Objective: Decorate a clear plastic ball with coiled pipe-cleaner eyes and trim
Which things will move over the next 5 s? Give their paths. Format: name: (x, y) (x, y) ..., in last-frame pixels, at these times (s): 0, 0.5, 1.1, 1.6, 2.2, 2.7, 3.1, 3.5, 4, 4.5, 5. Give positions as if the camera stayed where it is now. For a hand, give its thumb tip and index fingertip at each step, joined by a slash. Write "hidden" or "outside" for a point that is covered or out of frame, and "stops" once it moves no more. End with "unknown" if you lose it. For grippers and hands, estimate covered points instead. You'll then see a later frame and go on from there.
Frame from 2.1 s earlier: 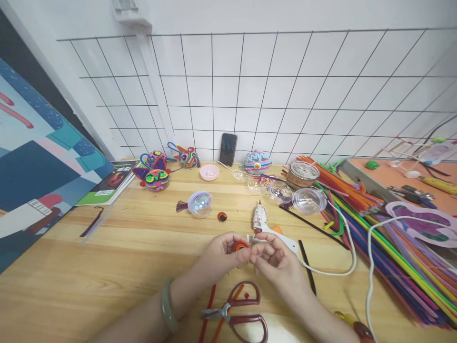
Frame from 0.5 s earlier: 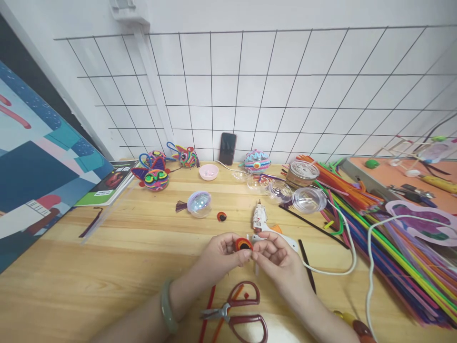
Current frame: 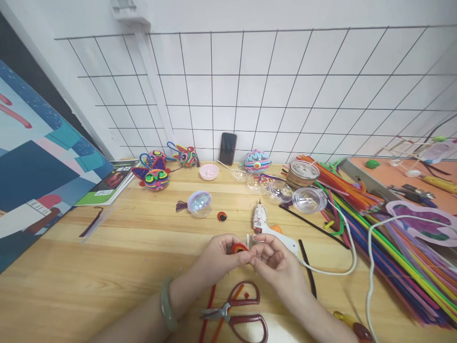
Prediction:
red, orange and black coiled pipe-cleaner eye: (240, 250) (245, 247) (246, 249) (237, 254) (239, 258) (242, 258) (239, 257) (239, 256) (241, 255) (240, 259) (235, 249)
left hand: (255, 258)/(245, 256) (226, 218)/(228, 223) (232, 222)/(230, 240) (254, 258)/(246, 262) (255, 256)/(249, 249) (245, 240)/(249, 236) (252, 256)/(253, 243) (251, 253)/(250, 240) (255, 253)/(248, 257) (252, 250)/(245, 256) (244, 239)/(237, 244)

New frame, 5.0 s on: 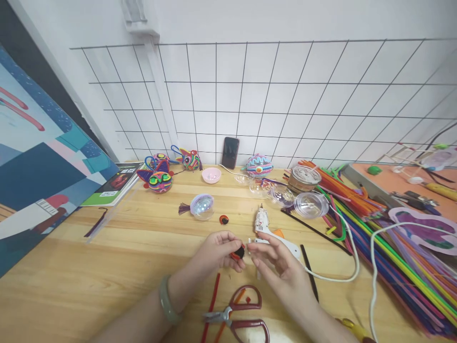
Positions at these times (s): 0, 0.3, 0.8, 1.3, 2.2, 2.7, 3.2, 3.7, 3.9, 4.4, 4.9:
red, orange and black coiled pipe-cleaner eye: (237, 252) (235, 246) (210, 219) (198, 210) (218, 226) (214, 222) (188, 205) (197, 209) (208, 215) (229, 253) hidden
left hand: (247, 242)/(240, 247) (242, 237)/(237, 239) (212, 210)/(210, 212) (199, 203)/(197, 204) (220, 217)/(217, 221) (216, 213)/(213, 216) (188, 198)/(185, 199) (199, 203)/(196, 205) (209, 208)/(207, 209) (232, 247)/(233, 251) (244, 249)/(248, 250)
right hand: (255, 259)/(258, 237) (257, 259)/(258, 247) (256, 263)/(251, 266) (255, 266)/(249, 264) (255, 265)/(250, 267) (257, 267)/(254, 268) (259, 263)/(251, 259) (263, 252)/(259, 253) (264, 250)/(261, 257) (271, 242)/(257, 247) (260, 256)/(241, 245)

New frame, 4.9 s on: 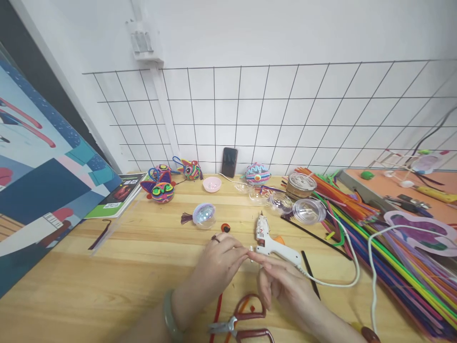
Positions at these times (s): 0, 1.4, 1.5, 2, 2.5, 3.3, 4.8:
left hand: (246, 256)/(250, 257) (239, 258)/(243, 259) (238, 257)/(243, 258) (216, 230)/(218, 243) (225, 236)/(232, 231) (243, 252)/(242, 254) (226, 234)/(233, 228)
right hand: (262, 262)/(243, 252) (255, 269)/(242, 250) (255, 270)/(242, 250) (259, 266)/(259, 276) (248, 285)/(250, 295) (258, 262)/(242, 251) (251, 268)/(238, 262)

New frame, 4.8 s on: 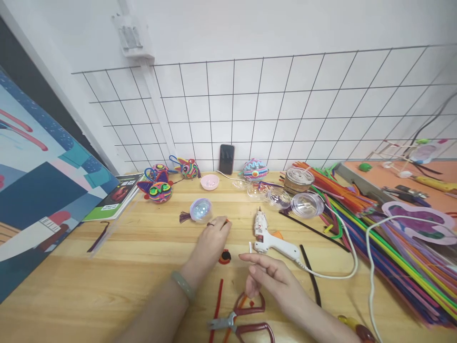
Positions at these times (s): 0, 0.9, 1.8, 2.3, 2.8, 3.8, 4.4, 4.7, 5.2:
red, orange and black coiled pipe-cleaner eye: (225, 256) (225, 256) (225, 256) (225, 256) (225, 255) (193, 220) (199, 223) (202, 226) (198, 226)
red, orange and black coiled pipe-cleaner eye: hidden (247, 242) (247, 250) (255, 249) (254, 248) (220, 222) (210, 210) (209, 210) (212, 214)
left hand: (225, 232)/(231, 225) (246, 244)/(238, 231) (249, 245)/(243, 235) (217, 221)/(213, 212) (224, 260)/(225, 254) (202, 222)/(198, 220) (208, 222)/(202, 223) (208, 223)/(201, 224) (206, 223)/(198, 224)
right hand: (249, 264)/(236, 258) (257, 252)/(254, 240) (260, 256)/(254, 244) (259, 249)/(256, 237) (261, 248)/(257, 237) (222, 219)/(222, 219) (211, 212)/(211, 211) (211, 212)/(211, 211) (214, 214)/(213, 216)

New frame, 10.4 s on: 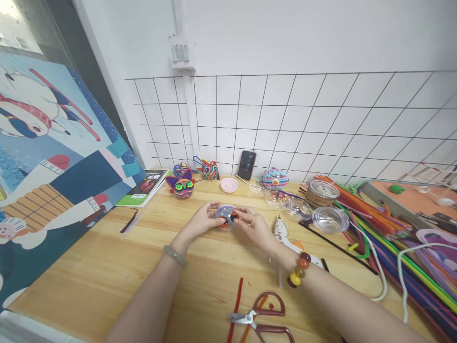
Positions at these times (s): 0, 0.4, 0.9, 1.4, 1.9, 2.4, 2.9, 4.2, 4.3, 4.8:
red, orange and black coiled pipe-cleaner eye: (223, 222) (223, 222) (223, 222) (223, 222) (223, 221) (225, 223) (234, 228) (243, 235) stops
red, orange and black coiled pipe-cleaner eye: (234, 216) (234, 216) (234, 217) (234, 216) (234, 216) (234, 217) (246, 222) (258, 231) stops
clear plastic ball with purple tassel: (226, 214) (226, 214) (226, 215) (226, 215) (225, 215) (226, 215) (237, 222) (248, 231) stops
left hand: (226, 221)/(221, 204) (226, 220)/(222, 205) (226, 221)/(225, 207) (227, 221)/(225, 207) (227, 222)/(225, 208) (228, 221)/(224, 208) (237, 226)/(234, 211) (251, 233)/(245, 220) (250, 233)/(245, 220) (246, 233)/(243, 218)
right hand: (235, 220)/(228, 211) (235, 220)/(228, 211) (234, 219)/(227, 212) (235, 219)/(228, 211) (235, 220)/(228, 212) (236, 220)/(228, 212) (247, 226)/(240, 216) (260, 236)/(255, 230) stops

